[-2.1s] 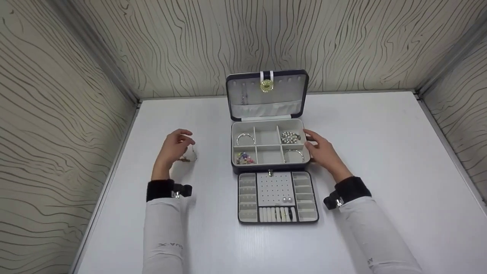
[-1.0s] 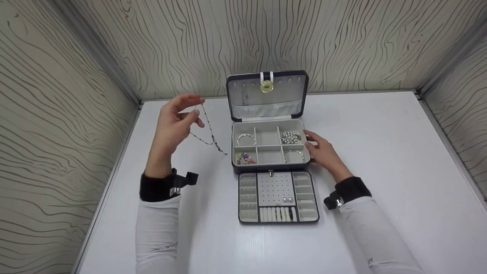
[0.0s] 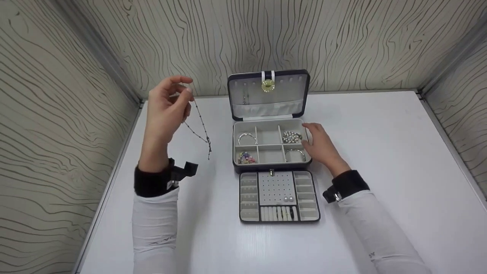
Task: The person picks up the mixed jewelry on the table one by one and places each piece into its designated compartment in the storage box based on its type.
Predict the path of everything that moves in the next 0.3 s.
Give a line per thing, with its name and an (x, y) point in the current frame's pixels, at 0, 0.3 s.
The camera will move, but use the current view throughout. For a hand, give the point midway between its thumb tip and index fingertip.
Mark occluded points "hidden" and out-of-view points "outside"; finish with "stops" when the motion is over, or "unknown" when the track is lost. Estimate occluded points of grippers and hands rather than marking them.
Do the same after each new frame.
left hand: (198, 93) (205, 79)
right hand: (308, 139) (298, 131)

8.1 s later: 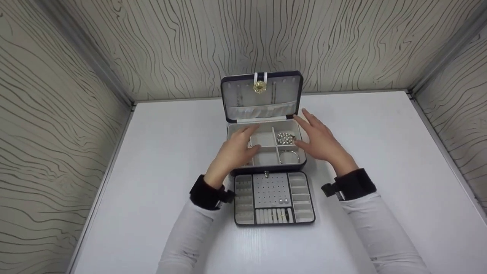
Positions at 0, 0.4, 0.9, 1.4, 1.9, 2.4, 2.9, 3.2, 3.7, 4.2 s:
gray compartment insert tray: (273, 199) (273, 199) (273, 199) (273, 198) (274, 199) (274, 201) (275, 206) (276, 204) (276, 190) (274, 157)

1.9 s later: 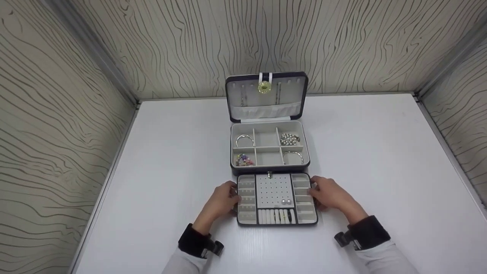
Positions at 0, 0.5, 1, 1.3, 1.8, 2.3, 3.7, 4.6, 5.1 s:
gray compartment insert tray: (276, 199) (276, 202) (278, 206) (278, 205) (279, 191) (278, 158) (269, 142) stops
left hand: (245, 199) (244, 204) (245, 209) (245, 207) (245, 191) (245, 161) (240, 148) stops
right hand: (314, 194) (314, 198) (316, 203) (317, 201) (320, 188) (320, 154) (308, 137) stops

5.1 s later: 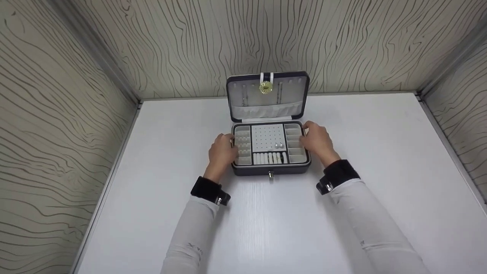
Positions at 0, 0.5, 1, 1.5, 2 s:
right hand: (309, 139) (307, 139) (309, 133) (309, 104) (304, 95)

